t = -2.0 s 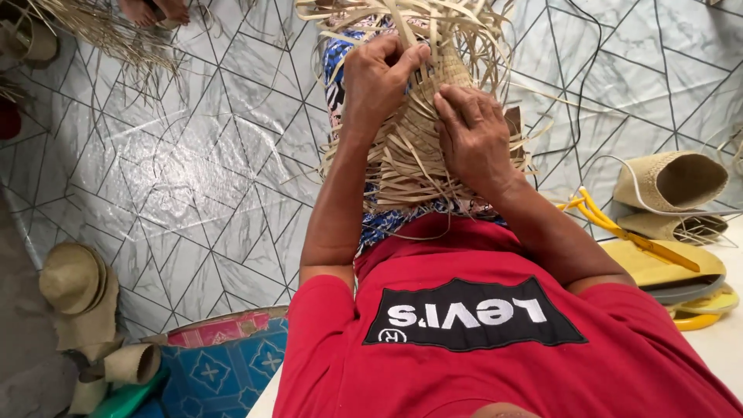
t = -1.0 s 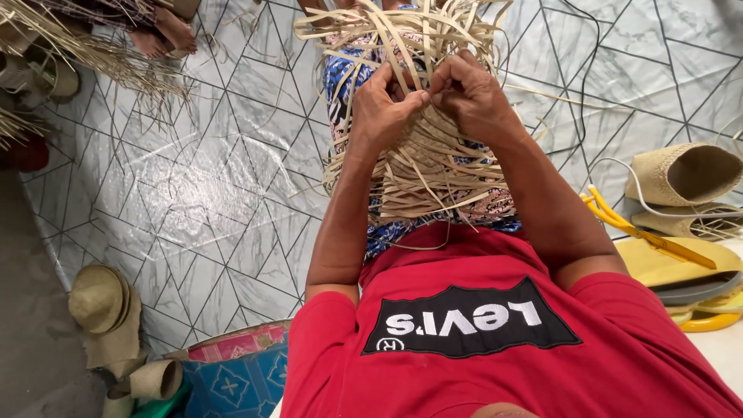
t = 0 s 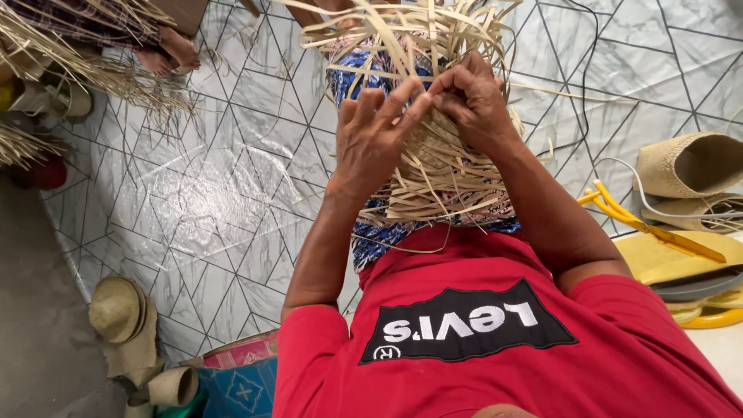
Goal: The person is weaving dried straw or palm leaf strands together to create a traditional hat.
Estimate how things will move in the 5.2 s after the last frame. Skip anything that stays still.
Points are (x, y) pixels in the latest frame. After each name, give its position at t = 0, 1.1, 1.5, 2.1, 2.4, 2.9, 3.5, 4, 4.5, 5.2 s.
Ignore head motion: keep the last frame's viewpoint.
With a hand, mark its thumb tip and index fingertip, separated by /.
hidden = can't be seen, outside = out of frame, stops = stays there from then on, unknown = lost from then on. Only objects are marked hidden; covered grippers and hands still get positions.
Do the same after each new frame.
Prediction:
left hand: (402, 110)/(421, 97) (417, 110)/(401, 99) (406, 113)/(405, 115) (409, 107)/(416, 103) (413, 114)/(418, 104) (407, 104)/(407, 109) (407, 101)/(407, 108) (412, 102)/(416, 107) (412, 104)/(415, 105) (410, 104)/(408, 106)
right hand: (435, 95)/(436, 99) (430, 95)/(427, 91) (452, 95)/(452, 87) (460, 85)/(453, 78) (448, 63)/(445, 50) (438, 59)/(443, 56) (420, 78)/(426, 62) (424, 63)/(433, 68) (428, 101)/(442, 103) (465, 91)/(458, 87)

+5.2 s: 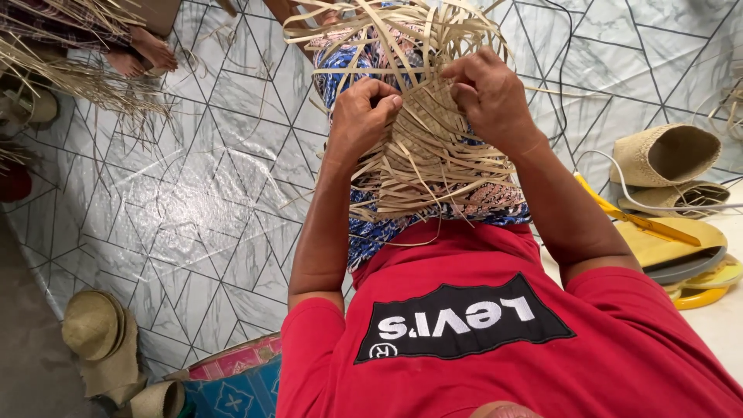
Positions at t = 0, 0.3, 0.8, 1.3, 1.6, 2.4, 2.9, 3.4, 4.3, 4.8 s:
partly woven straw hat: (427, 125) (426, 124) (424, 127) (429, 130) (430, 128) (436, 120) (430, 120) (410, 104) (407, 123) (398, 130)
left hand: (398, 101)/(395, 103) (400, 99)/(401, 103) (402, 99)/(401, 102) (403, 102)/(402, 102) (403, 101)/(402, 102) (405, 105)/(405, 101) (395, 101)/(394, 104) (371, 136)/(374, 132) (365, 130)/(365, 134) (365, 137)/(360, 143)
right hand: (452, 87)/(446, 83) (450, 78)/(438, 75) (433, 69)/(431, 35) (423, 64)/(424, 25) (421, 55)/(411, 6) (525, 106)/(523, 111) (453, 63)/(454, 55) (381, 52)/(375, 21) (421, 44)/outside (386, 73)/(385, 71)

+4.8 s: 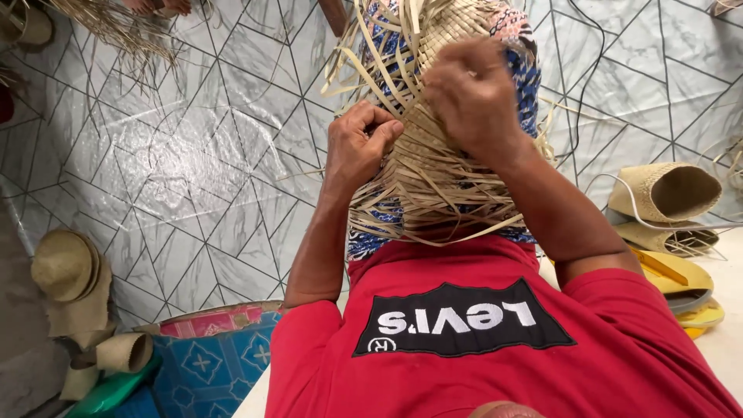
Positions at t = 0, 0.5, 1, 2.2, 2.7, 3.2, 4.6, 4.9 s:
partly woven straw hat: (432, 128) (427, 134) (417, 133) (398, 126) (397, 126) (405, 136) (399, 127) (405, 127)
left hand: (397, 128)/(392, 134) (394, 130)/(390, 132) (387, 133)/(387, 128) (370, 120)/(371, 112) (372, 124)/(370, 123) (382, 119)/(378, 121) (375, 107)/(375, 110) (380, 115)/(384, 113)
right hand: (435, 68)/(435, 66) (407, 92)/(413, 87) (408, 124)/(406, 111) (394, 120)/(388, 101) (401, 123)/(394, 79) (402, 99)/(389, 99) (418, 129)/(423, 117) (404, 114)/(415, 110)

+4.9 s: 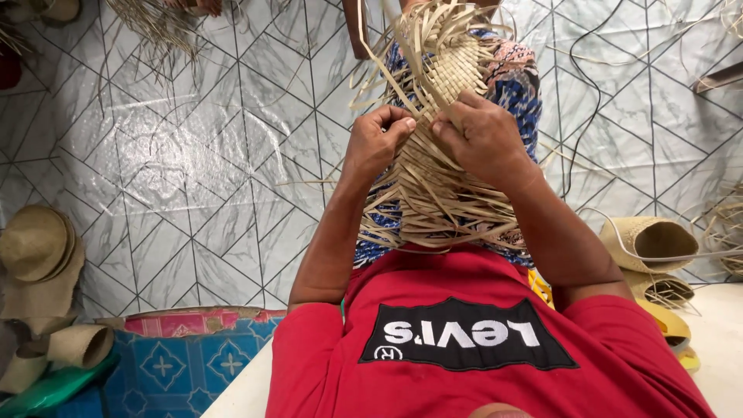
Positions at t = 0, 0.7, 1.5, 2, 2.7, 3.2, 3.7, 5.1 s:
partly woven straw hat: (434, 139) (438, 139) (438, 142) (438, 142) (433, 143) (449, 146) (443, 146) (450, 138)
left hand: (412, 125)/(414, 124) (418, 120)/(413, 121) (412, 121)/(412, 121) (409, 112)/(409, 108) (414, 111)/(419, 110) (425, 114)/(421, 115) (423, 112)/(416, 109) (425, 102)/(413, 108)
right hand: (437, 126)/(447, 124) (405, 97)/(424, 109) (409, 99)/(425, 96) (438, 140)/(444, 116) (437, 126)/(450, 116) (403, 75)/(410, 85) (425, 79)/(432, 80) (550, 106)/(546, 74)

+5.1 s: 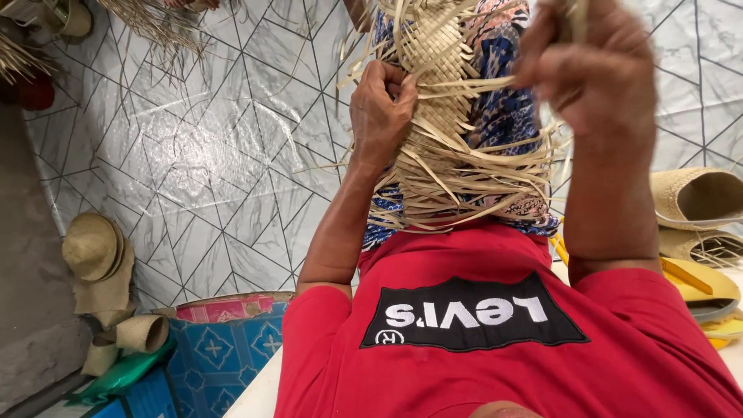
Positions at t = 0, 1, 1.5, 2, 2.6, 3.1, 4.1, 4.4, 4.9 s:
partly woven straw hat: (439, 116) (432, 102) (424, 100) (417, 103) (416, 118) (420, 117) (418, 121) stops
left hand: (412, 78)/(400, 87) (405, 53)/(406, 60) (389, 8)/(388, 12) outside (382, 99)/(385, 98) (389, 102)/(393, 102) (398, 88)/(397, 101) (394, 73)/(398, 97) (394, 105)/(397, 104)
right hand: (544, 68)/(535, 31) (421, 131)/(435, 82) (406, 134)/(421, 81) (402, 133)/(417, 80) (426, 77)/(441, 78) (421, 82)/(439, 82) (412, 89)/(437, 90) (405, 87)/(439, 90) (409, 104)/(439, 99)

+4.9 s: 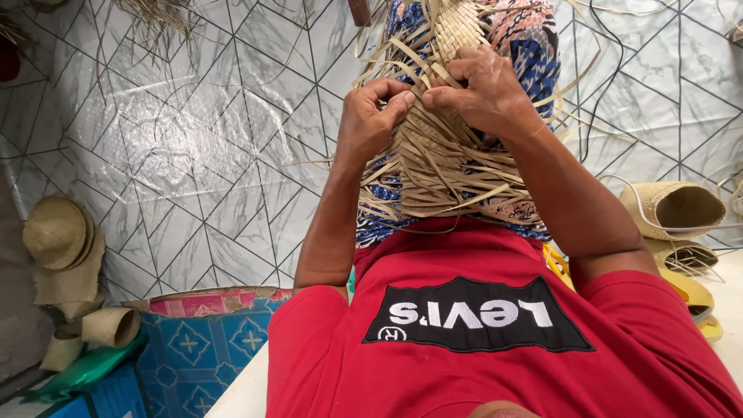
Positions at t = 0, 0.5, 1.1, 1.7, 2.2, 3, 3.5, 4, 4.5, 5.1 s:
partly woven straw hat: (434, 122) (435, 122) (431, 116) (434, 105) (431, 99) (425, 111) (418, 116) (416, 118) (420, 119) (435, 118)
left hand: (410, 99)/(411, 98) (406, 104)/(413, 95) (415, 143)/(399, 94) (414, 211)/(374, 156) (404, 206)/(406, 187) (373, 156)/(348, 125) (373, 94)/(369, 102) (375, 92)/(368, 88) (381, 92)/(380, 92) (417, 97)/(409, 60)
right hand: (423, 99)/(452, 96) (418, 106)/(453, 104) (409, 142)/(449, 112) (428, 150)/(442, 98) (426, 144)/(442, 101) (419, 154)/(437, 101) (423, 81)/(417, 78) (411, 66)/(409, 65) (412, 67)/(421, 69) (418, 89)/(426, 76)

